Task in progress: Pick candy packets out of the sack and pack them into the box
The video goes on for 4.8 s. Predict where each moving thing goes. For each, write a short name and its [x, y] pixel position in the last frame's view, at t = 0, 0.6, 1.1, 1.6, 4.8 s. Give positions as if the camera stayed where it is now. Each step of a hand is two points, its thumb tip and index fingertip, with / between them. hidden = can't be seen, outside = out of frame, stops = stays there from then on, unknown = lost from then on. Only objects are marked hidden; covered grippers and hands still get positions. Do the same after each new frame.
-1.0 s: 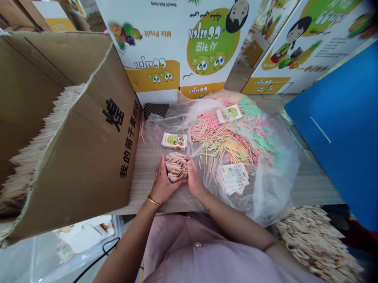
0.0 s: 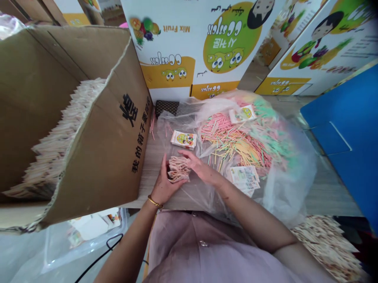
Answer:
bundle of filled candy packets: [178, 168] [178, 174] [178, 171] [175, 174] [96, 138]
left hand: [186, 180]/[164, 154] [184, 184]/[170, 156] [186, 182]/[170, 156] [184, 182]/[173, 157] outside
right hand: [182, 162]/[175, 153] [173, 190]/[170, 160] [178, 156]/[173, 160] [173, 188]/[163, 162] [73, 134]/[89, 116]

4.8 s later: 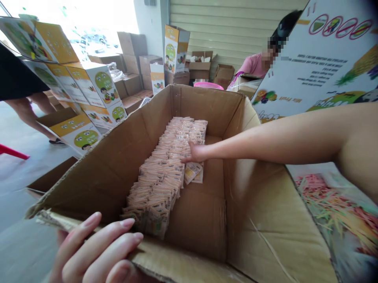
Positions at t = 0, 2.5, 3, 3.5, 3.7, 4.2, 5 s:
small white candy packet: hidden hidden hidden hidden outside outside [359, 244]
right hand: [179, 156]/[186, 142] [253, 100]/[238, 102] outside outside outside outside [367, 215]/[350, 207]

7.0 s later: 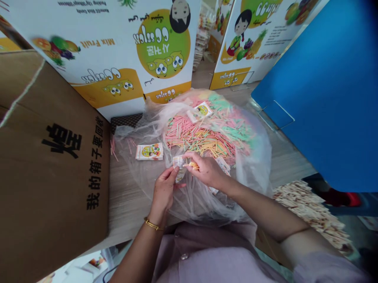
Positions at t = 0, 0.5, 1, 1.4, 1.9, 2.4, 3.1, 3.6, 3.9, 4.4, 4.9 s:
small white candy packet: [180, 167] [182, 164] [184, 165] [185, 165] [184, 164] [180, 170] [178, 169] [175, 167] [175, 168] [154, 159] [154, 158]
bunch of candy sticks: [193, 165] [193, 165] [202, 149] [189, 154] [186, 161] hidden hidden hidden hidden hidden hidden
left hand: [180, 167]/[179, 166] [180, 169]/[180, 167] [181, 171]/[182, 167] [180, 171]/[183, 167] [179, 168]/[181, 167] [175, 167]/[178, 166] [184, 171]/[182, 167] [180, 172]/[178, 164] [178, 172]/[179, 168] [166, 180]/[164, 171] [174, 172]/[167, 164]
right hand: [185, 166]/[182, 157] [186, 167]/[184, 160] [203, 136]/[196, 155] [186, 144]/[179, 159] [181, 152]/[171, 161] [180, 156]/[176, 156] [193, 138]/[188, 127] [178, 158]/[173, 158] [174, 163]/[175, 165] [151, 154]/[152, 152] [220, 160]/[224, 163]

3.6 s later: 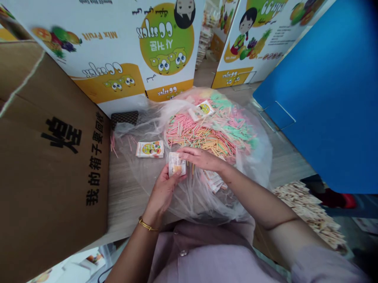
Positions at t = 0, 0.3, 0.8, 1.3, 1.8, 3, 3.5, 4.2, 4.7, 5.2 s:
small white candy packet: [177, 164] [176, 165] [155, 156] stops
small white candy packet: hidden hidden hidden hidden [223, 165] [194, 188] [195, 191] [176, 170] [180, 164] [177, 160]
bunch of candy sticks: hidden hidden hidden hidden hidden hidden hidden hidden [209, 137] [195, 141]
left hand: [181, 169]/[179, 162] [180, 170]/[180, 166] [167, 177]/[165, 169] [175, 170]/[167, 162] [183, 176]/[180, 165] [189, 195]/[193, 184] [188, 199]/[195, 187] [180, 168]/[180, 166] [178, 165]/[180, 163] [177, 165]/[175, 165]
right hand: [179, 155]/[174, 156] [176, 161]/[176, 162] [152, 151]/[152, 149] [221, 159]/[225, 162] [229, 158]/[225, 158] [213, 138]/[209, 136] [198, 144]/[196, 145] [213, 142]/[209, 139] [205, 132]/[204, 135] [188, 147]/[185, 146]

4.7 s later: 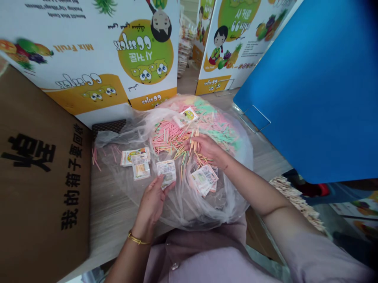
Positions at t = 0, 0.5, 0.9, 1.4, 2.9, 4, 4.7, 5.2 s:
small white candy packet: [167, 173] [163, 169] [167, 170] [171, 171] [166, 173] [140, 170] stops
bunch of candy sticks: [194, 143] [180, 149] [172, 165] [183, 148] hidden hidden hidden hidden
small white candy packet: hidden hidden hidden hidden hidden hidden [211, 163] [175, 188]
left hand: [164, 174]/[167, 171] [164, 174]/[162, 175] [162, 175]/[166, 173] [166, 177]/[170, 173] [169, 180]/[169, 170] [162, 192]/[159, 181] [175, 189]/[177, 179] [178, 187]/[179, 183]
right hand: [190, 138]/[190, 142] [173, 155]/[171, 155] [169, 166]/[171, 169] [175, 143]/[174, 162] [160, 172]/[158, 167] [185, 152]/[186, 157] [223, 161]/[218, 162] [200, 154]/[200, 154]

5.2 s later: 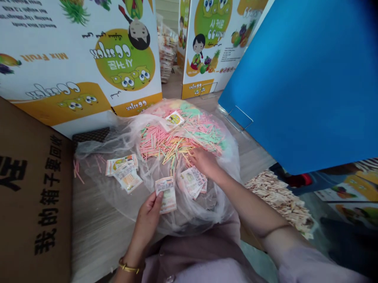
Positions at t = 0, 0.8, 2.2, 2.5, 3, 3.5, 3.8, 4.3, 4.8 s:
small white candy packet: [166, 194] [161, 190] [196, 184] [195, 185] [196, 193] stops
small white candy packet: hidden hidden hidden hidden [170, 194] [162, 196] [159, 194] [148, 186] [150, 186]
left hand: [167, 193]/[169, 189] [158, 190]/[162, 189] [193, 176]/[198, 176] [188, 181]/[192, 171] [166, 193]/[170, 189] [158, 193]/[161, 190] [155, 192]/[157, 188] [146, 188]/[146, 184] [148, 189]/[149, 185]
right hand: [188, 157]/[190, 158] [168, 160]/[164, 159] [185, 150]/[183, 148] [182, 149]/[183, 145] [176, 166]/[172, 168] [179, 153]/[174, 154] [177, 157]/[172, 155] [179, 134]/[179, 140] [185, 155]/[186, 153]

